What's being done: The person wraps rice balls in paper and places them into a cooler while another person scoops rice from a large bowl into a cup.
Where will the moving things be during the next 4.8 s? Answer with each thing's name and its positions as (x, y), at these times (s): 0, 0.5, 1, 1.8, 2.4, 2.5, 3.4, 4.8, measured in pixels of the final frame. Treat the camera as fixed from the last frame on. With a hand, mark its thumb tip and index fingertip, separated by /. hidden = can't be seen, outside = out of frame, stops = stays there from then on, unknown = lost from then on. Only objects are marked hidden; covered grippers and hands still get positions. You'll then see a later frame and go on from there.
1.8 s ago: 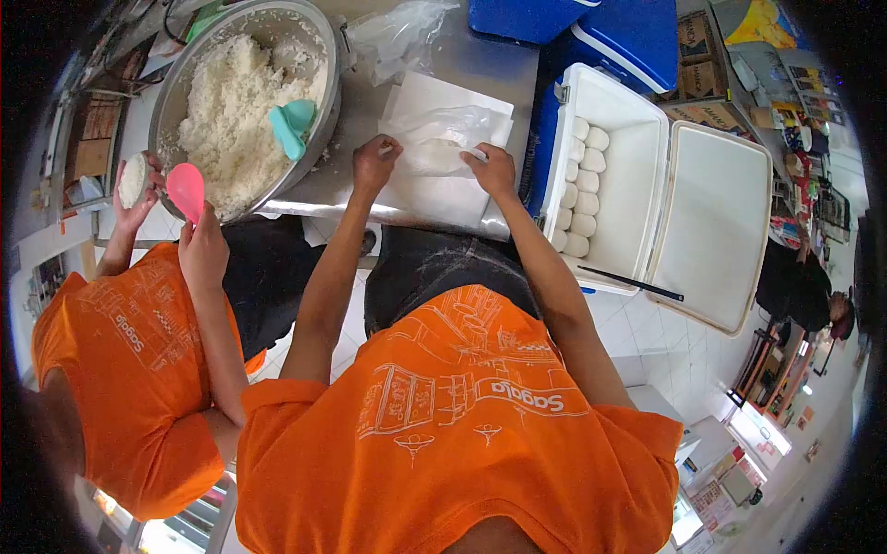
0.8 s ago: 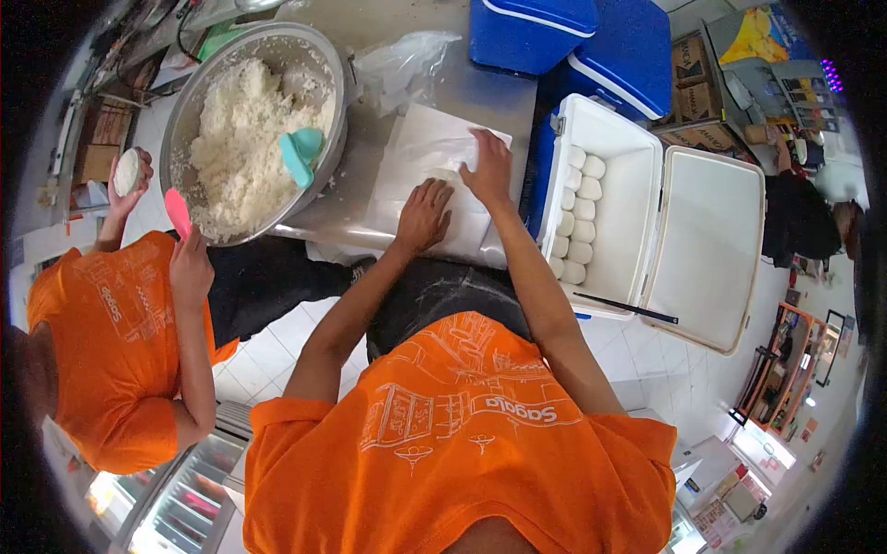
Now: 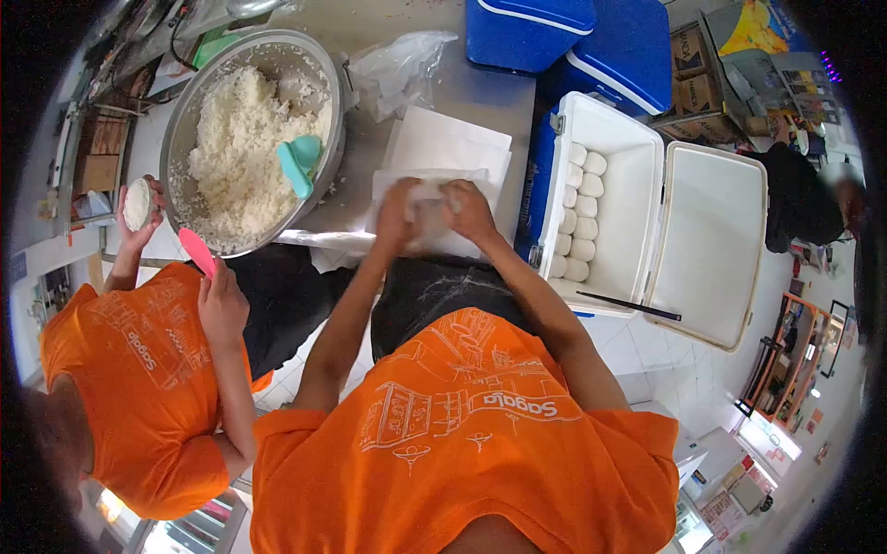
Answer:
rice ball with white paper wrapper: (431, 211) (437, 187) (438, 186) (485, 215) (556, 209) (573, 214) (592, 210) hidden
left hand: (408, 195)/(413, 179) (412, 192)/(408, 181) (409, 189)/(409, 179) (470, 198)/(468, 188) (561, 183)/(546, 184) (572, 191)/(557, 187) (416, 250)/(417, 213) (447, 224)/(442, 191)
right hand: (448, 193)/(442, 184) (459, 181)/(457, 178) (467, 168)/(468, 156) (507, 212)/(506, 202) (573, 213)/(582, 200) (583, 221)/(593, 206) (581, 217)/(588, 207) (470, 179)/(464, 171)

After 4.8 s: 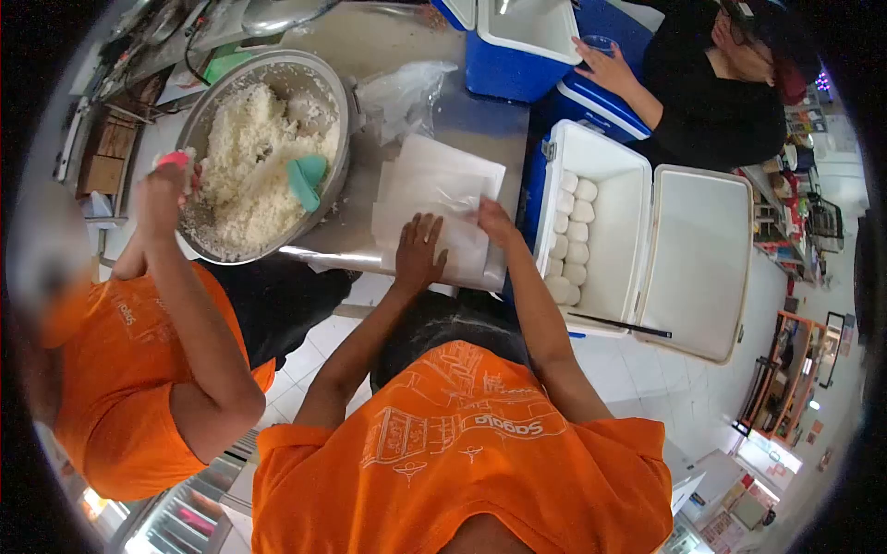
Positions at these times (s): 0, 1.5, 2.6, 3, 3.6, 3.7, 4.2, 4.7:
rice ball with white paper wrapper: (432, 206) (427, 232) (434, 248) (472, 243) (568, 241) (584, 244) (554, 265) (560, 264)
left hand: (444, 245)/(440, 213) (404, 238)/(410, 224) (416, 254)/(421, 235) (461, 219)/(472, 223) (578, 222)/(562, 217) (579, 223)/(566, 219) (459, 268)/(456, 256) (402, 262)/(404, 255)
right hand: (467, 204)/(461, 196) (449, 244)/(449, 231) (450, 243)/(447, 231) (496, 238)/(496, 230) (564, 248)/(566, 236) (588, 244)/(588, 230) (552, 265)/(561, 252) (451, 274)/(456, 252)

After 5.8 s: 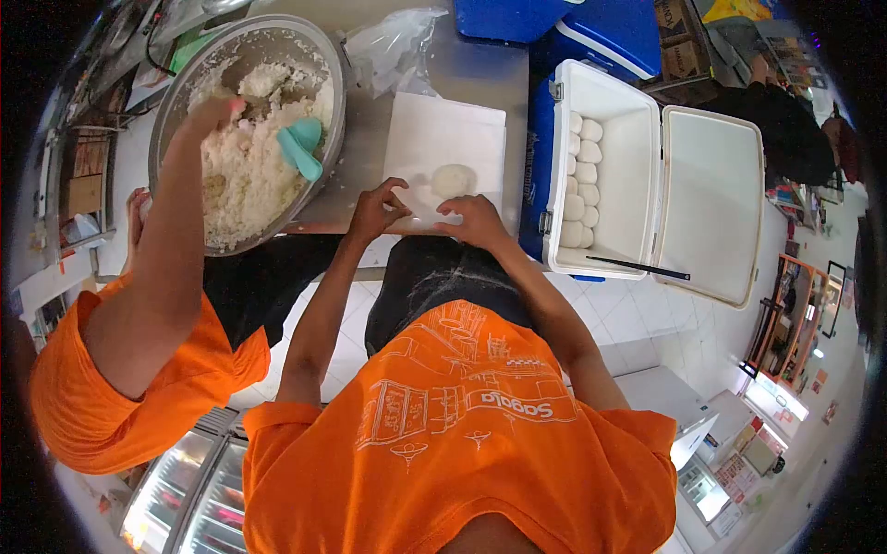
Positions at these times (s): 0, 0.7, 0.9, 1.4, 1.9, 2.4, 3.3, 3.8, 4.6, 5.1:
left hand: (409, 209)/(407, 184) (406, 221)/(406, 197) (418, 224)/(415, 202) (420, 222)/(420, 216) (417, 222)/(419, 217) (422, 223)/(421, 220) (403, 163)/(397, 168) (478, 222)/(477, 194) (477, 205)/(472, 176) (453, 180)/(451, 147)
right hand: (439, 222)/(443, 210) (431, 215)/(427, 206) (430, 216)/(430, 207) (432, 224)/(431, 209) (437, 225)/(431, 210) (436, 222)/(436, 211) (488, 174)/(490, 178) (496, 176)/(495, 178) (472, 113)/(474, 117) (460, 141)/(463, 117)

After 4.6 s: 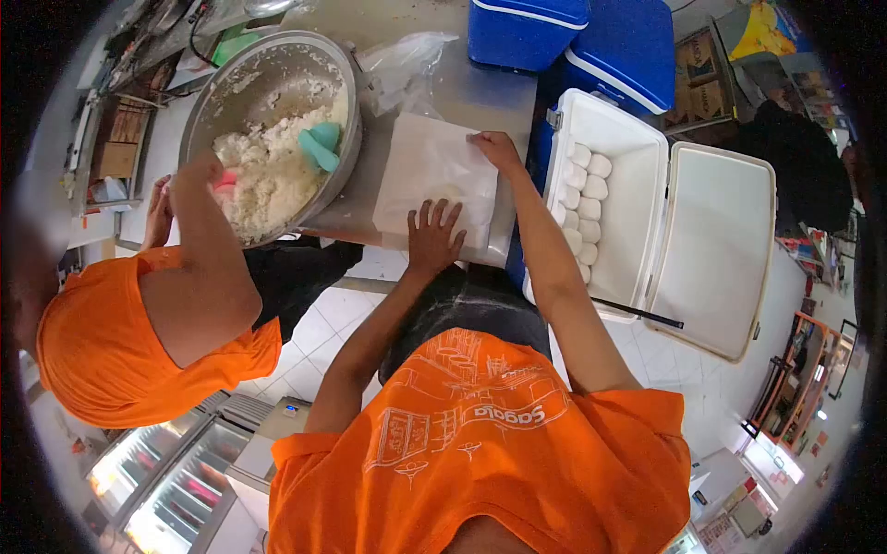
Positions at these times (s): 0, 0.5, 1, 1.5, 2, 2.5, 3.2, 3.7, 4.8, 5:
rice ball with white paper wrapper: (443, 199) (434, 193) (435, 201) (438, 206) (437, 212) (442, 200) (459, 213) (492, 209) (564, 218) (574, 219)
left hand: (461, 228)/(458, 199) (440, 202)/(438, 169) (425, 211)/(437, 181) (415, 198)/(411, 189) (412, 223)/(414, 210) (423, 197)/(434, 173) (436, 198)/(430, 181) (500, 176)/(489, 186) (427, 230)/(423, 223) (408, 248)/(405, 229)
right hand: (470, 138)/(472, 142) (454, 164)/(460, 141) (453, 217)/(449, 214) (462, 204)/(467, 191) (462, 218)/(459, 206) (464, 190)/(453, 181) (479, 207)/(477, 200) (509, 215)/(512, 193) (571, 214)/(583, 213) (575, 221)/(588, 204)

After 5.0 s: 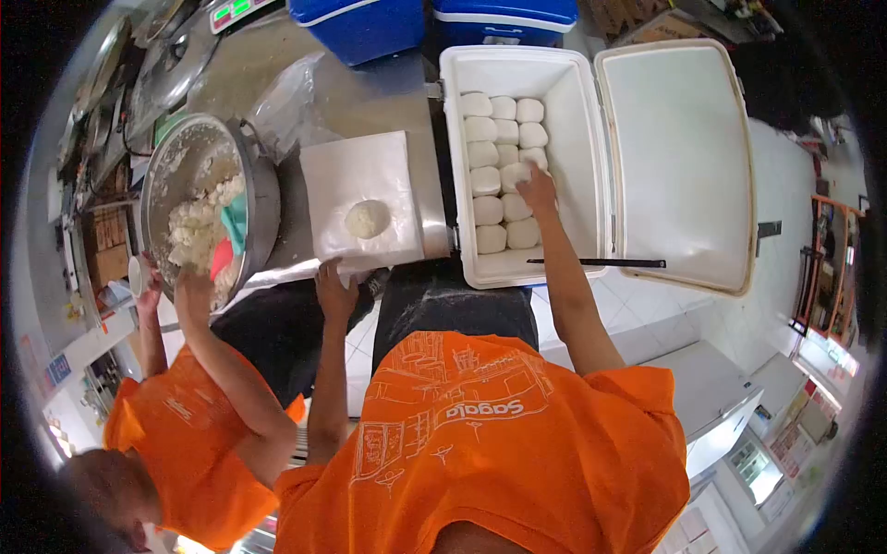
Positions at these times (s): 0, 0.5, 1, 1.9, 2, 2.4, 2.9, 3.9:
rice ball with white paper wrapper: (367, 219) (367, 219) (367, 219) (353, 219) (355, 219) (355, 218) (345, 218) (365, 222)
left hand: (350, 269)/(340, 253) (332, 275)/(335, 267) (316, 229)/(313, 223) (353, 238)/(351, 225) (355, 236)/(352, 224) (357, 234)/(353, 224) (340, 222)/(332, 206) (342, 234)/(341, 224)
right hand: (517, 179)/(526, 156) (407, 239)/(401, 227) (378, 220)/(387, 219) (369, 177)/(394, 184) (377, 194)/(400, 201) (375, 181)/(392, 173) (354, 190)/(357, 186) (380, 231)/(376, 221)

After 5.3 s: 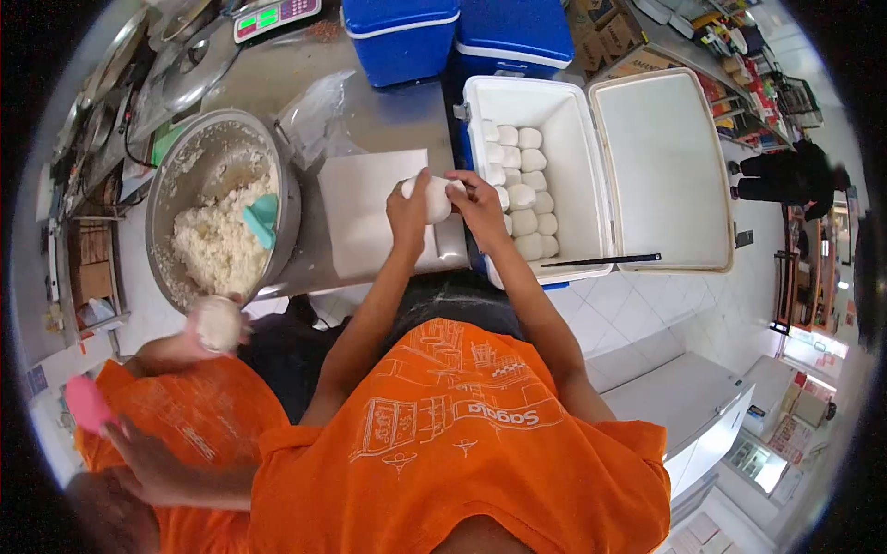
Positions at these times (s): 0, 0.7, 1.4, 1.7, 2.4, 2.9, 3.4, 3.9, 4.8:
rice ball with white paper wrapper: (434, 198) (535, 148) (516, 172) stops
rice ball with white paper wrapper: hidden (379, 219) (379, 219) (379, 219) (379, 219) (379, 219) (379, 219) (375, 215) (370, 238)
left hand: (425, 168)/(426, 177) (487, 158)/(461, 154) (352, 272)/(356, 244) (348, 270)/(354, 258) (363, 254)/(364, 252) (370, 253)/(365, 250) (337, 211)/(334, 213) (389, 240)/(381, 214) (325, 234)/(326, 217)
right hand: (448, 187)/(446, 173) (527, 152)/(537, 135) (528, 157)/(536, 144) (475, 211)/(470, 198) (387, 251)/(386, 247) (378, 250)/(375, 239) (402, 205)/(410, 206) (407, 202)/(406, 206) (383, 236)/(381, 230)

